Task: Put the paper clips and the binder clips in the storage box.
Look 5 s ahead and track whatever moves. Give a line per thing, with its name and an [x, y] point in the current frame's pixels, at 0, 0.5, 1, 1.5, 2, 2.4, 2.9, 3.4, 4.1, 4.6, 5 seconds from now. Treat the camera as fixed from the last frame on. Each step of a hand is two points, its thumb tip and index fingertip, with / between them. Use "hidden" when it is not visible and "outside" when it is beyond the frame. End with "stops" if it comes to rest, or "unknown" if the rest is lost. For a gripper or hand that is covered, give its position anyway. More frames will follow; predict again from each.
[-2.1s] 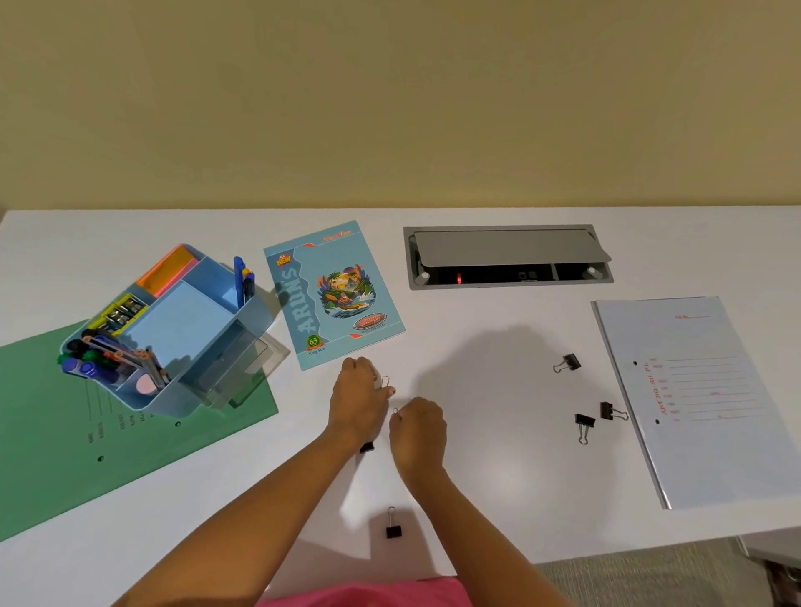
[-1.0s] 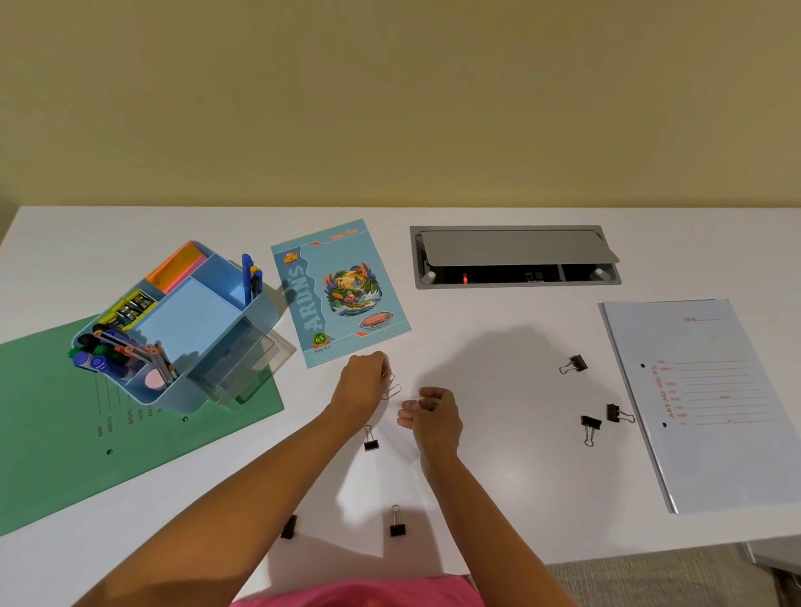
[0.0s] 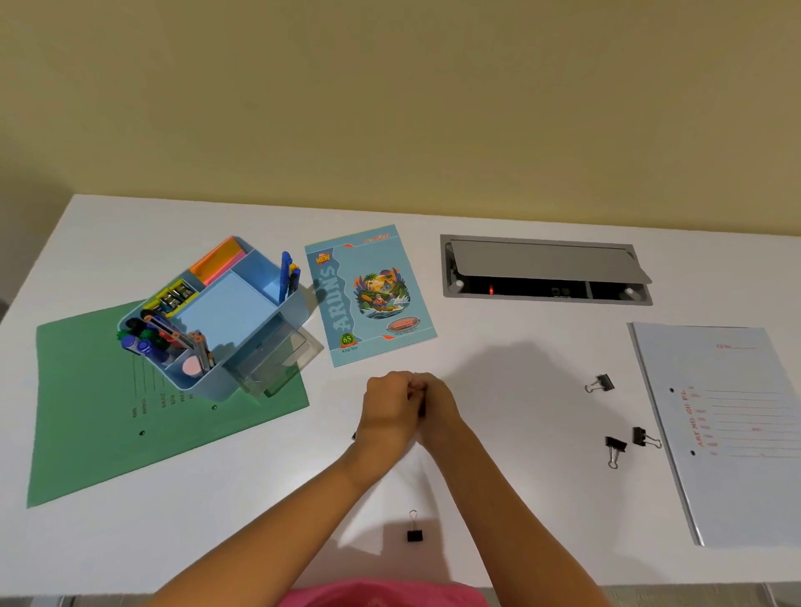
clear plastic drawer: [278, 359] [278, 359] [269, 355] [261, 347] stops
small silver paper clips: [413, 394] [314, 352] [258, 348] hidden hidden hidden hidden hidden hidden hidden hidden
black binder clip: [379, 440] [379, 440] [379, 440] [379, 440] [379, 440] [379, 440] [379, 435] [380, 430] [434, 494] [447, 491] [463, 471]
black binder clip: [414, 532] [414, 532] [414, 532] [414, 532] [414, 532] [414, 532] [414, 532] [414, 532] [424, 525] [438, 505] [474, 489]
black binder clip: [307, 521] [307, 521] [307, 521] [307, 521] [307, 521] [307, 521] [307, 521] [311, 516] [342, 486] hidden hidden
black binder clip: hidden [387, 449] [387, 449] [387, 449] [387, 449] [387, 449] [387, 449] [387, 449] [387, 449] [391, 449] [392, 431]
left hand: [411, 380]/[420, 381] [289, 388]/[301, 381] [268, 384]/[278, 373] [257, 369]/[256, 347] [268, 386]/[253, 358] [272, 401]/[267, 386] [321, 466]/[301, 456] [294, 517]/[298, 487] [363, 486]/[366, 495] [404, 452]/[387, 437] [392, 456]/[399, 447]
right hand: [415, 387]/[408, 390] [310, 347]/[305, 348] [305, 348]/[301, 344] [303, 375]/[288, 368] [282, 374]/[260, 339] [288, 364]/[278, 364] [346, 426]/[344, 409] [357, 438]/[355, 437] [404, 530]/[414, 512] [436, 517]/[436, 507] [473, 504]/[478, 487]

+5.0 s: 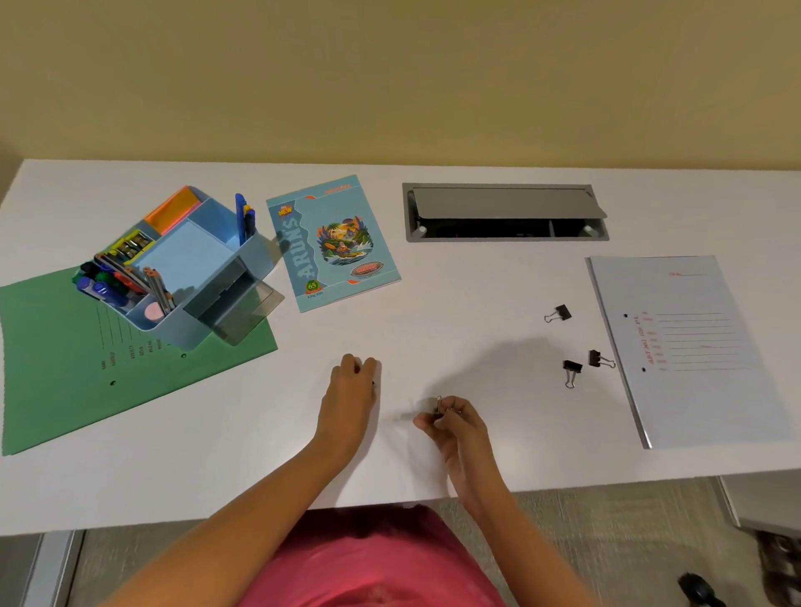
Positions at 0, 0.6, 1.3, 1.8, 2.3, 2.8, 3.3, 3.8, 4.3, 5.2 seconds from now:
black binder clip: [438, 412] [521, 394] hidden hidden hidden hidden hidden hidden hidden hidden
black binder clip: [438, 412] [520, 393] hidden hidden hidden hidden hidden hidden hidden hidden
black binder clip: [359, 367] [355, 365] [377, 393] [394, 414] [394, 414] [394, 414] [393, 408] [395, 402] [368, 365] [346, 340]
black binder clip: [597, 359] [597, 359] [591, 358] [514, 358] [388, 375] hidden hidden hidden hidden [347, 340]
black binder clip: [572, 369] [572, 369] [572, 369] [572, 369] [572, 369] [566, 363] [560, 358] hidden hidden [375, 366]
black binder clip: [561, 313] [561, 313] [561, 313] [561, 313] [561, 313] [561, 313] [561, 313] [562, 313] [549, 314] [385, 352]
left hand: [361, 391]/[367, 382] [360, 366]/[363, 372] [359, 398]/[369, 371] [382, 368]/[388, 362] [396, 355]/[409, 358] [406, 389]/[378, 395] [398, 410]/[378, 412] [394, 406]/[378, 407] [374, 358]/[375, 376] [341, 328]/[357, 318]
right hand: [436, 422]/[439, 406] [494, 384]/[507, 372] [575, 358]/[588, 354] [510, 347]/[511, 346] [389, 375]/[386, 357] [536, 366]/[537, 346] [548, 360]/[547, 360] [555, 319]/[575, 317] [547, 323]/[564, 318] [378, 333]/[364, 340]

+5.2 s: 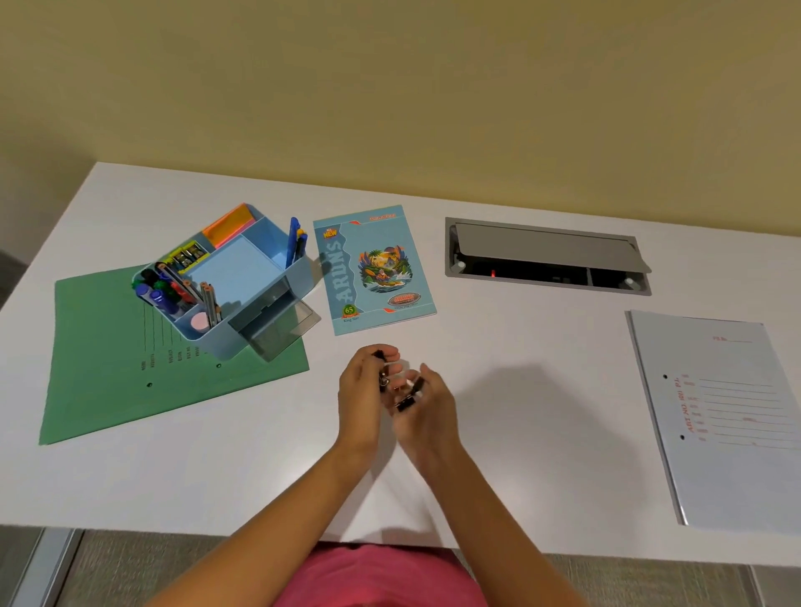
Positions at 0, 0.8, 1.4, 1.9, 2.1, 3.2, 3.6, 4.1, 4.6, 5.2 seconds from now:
blue desk organizer box: [227, 282] [227, 282] [227, 282] [226, 277] [225, 277] [227, 265] [244, 207] [251, 181] stops
clear plastic drawer: [262, 308] [262, 308] [262, 308] [262, 308] [262, 308] [251, 303] [246, 243] [250, 212] stops
clear plastic drawer: [283, 328] [283, 328] [283, 328] [282, 323] [277, 316] [260, 316] [253, 256] [255, 226] stops
black binder clip: [383, 373] [295, 322] [261, 321] [261, 321] hidden hidden hidden hidden hidden hidden
black binder clip: [383, 373] [296, 323] [261, 321] [261, 321] hidden hidden hidden hidden hidden hidden
black binder clip: [407, 402] [294, 322] [261, 321] [261, 321] hidden hidden hidden hidden hidden hidden
black binder clip: [417, 387] [298, 323] [277, 314] [277, 314] hidden hidden hidden hidden hidden hidden
left hand: [379, 361]/[396, 352] [195, 359]/[197, 354] [180, 339]/[166, 325] [198, 332]/[165, 318] [199, 334]/[165, 319] [178, 308]/[185, 302] [177, 219]/[187, 217] [191, 184]/[203, 183] [167, 188]/[165, 180] [358, 361]/[331, 308]
right hand: [413, 368]/[399, 374] [298, 308]/[281, 306] [296, 315]/[291, 302] [288, 328]/[291, 320] [277, 315]/[273, 308] [293, 260]/[287, 253] [293, 229]/[296, 224] [298, 208]/[294, 206] [316, 221]/[323, 213] [394, 311]/[424, 284]

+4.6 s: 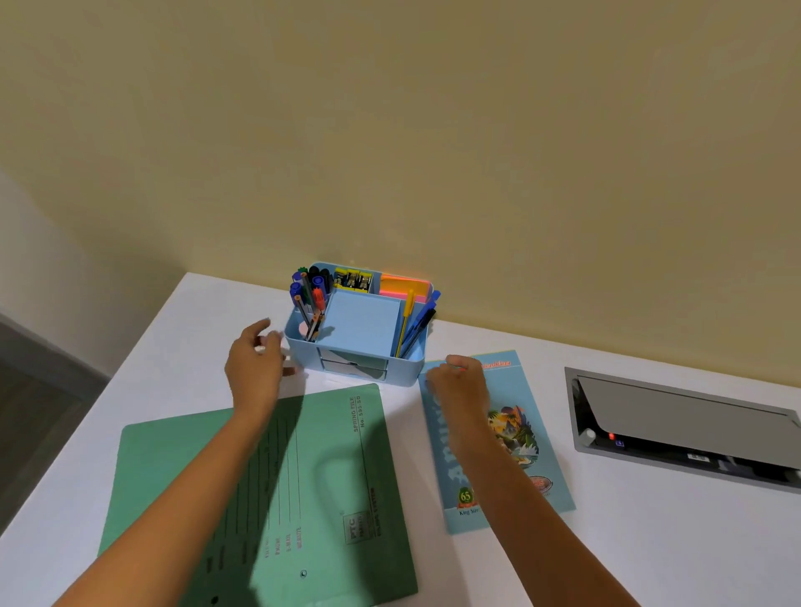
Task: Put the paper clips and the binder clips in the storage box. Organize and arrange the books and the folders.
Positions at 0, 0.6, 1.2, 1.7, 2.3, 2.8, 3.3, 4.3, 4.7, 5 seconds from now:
blue illustrated notebook: [498, 438] [487, 440] [495, 435] [485, 397] stops
green folder: [257, 501] [257, 501] [257, 501] [257, 501] [249, 509] [256, 500] [241, 483] [564, 484] [612, 531] [640, 546]
left hand: [271, 331]/[267, 317] [483, 586]/[436, 483] [448, 557]/[444, 468] [423, 497]/[429, 439] [341, 485]/[327, 452] [198, 566]/outside [214, 590]/[197, 588] [552, 567]/[545, 535] [628, 582]/[617, 561] [659, 582]/[647, 561]
right hand: [431, 377]/[441, 369] [515, 496]/[551, 462] [510, 501]/[535, 477] [501, 467]/[520, 437] [477, 491]/[486, 459] [393, 550]/[404, 518] [360, 545]/[356, 554] outside outside outside

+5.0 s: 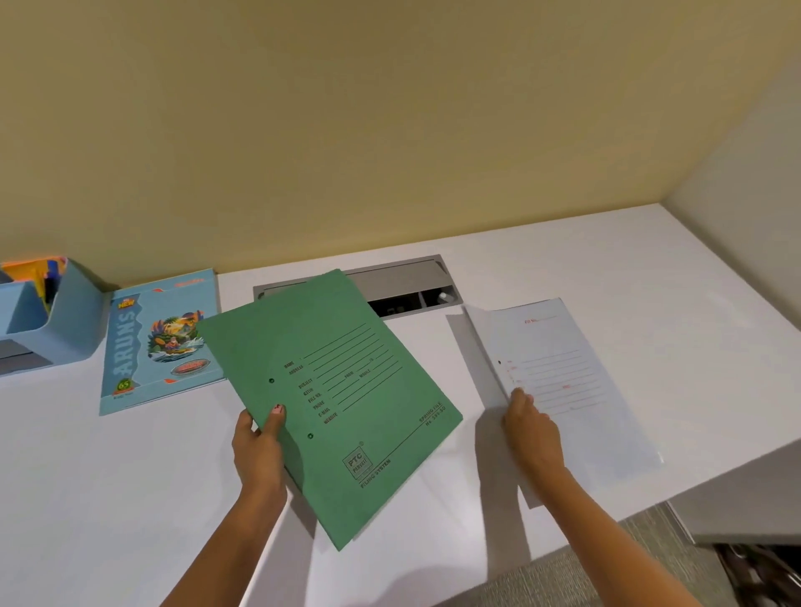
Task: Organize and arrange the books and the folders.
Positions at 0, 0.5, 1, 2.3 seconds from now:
green folder: [330, 395] [360, 408] [392, 399] [528, 301]
white folder with red print: [559, 394] [424, 372] [398, 388] [538, 283]
left hand: [279, 407]/[274, 397] [323, 397]/[334, 393] [339, 387]/[339, 383] [437, 373]/[422, 349]
right hand: [515, 414]/[517, 400] [392, 432]/[395, 382] [358, 423]/[364, 399] [555, 343]/[567, 335]

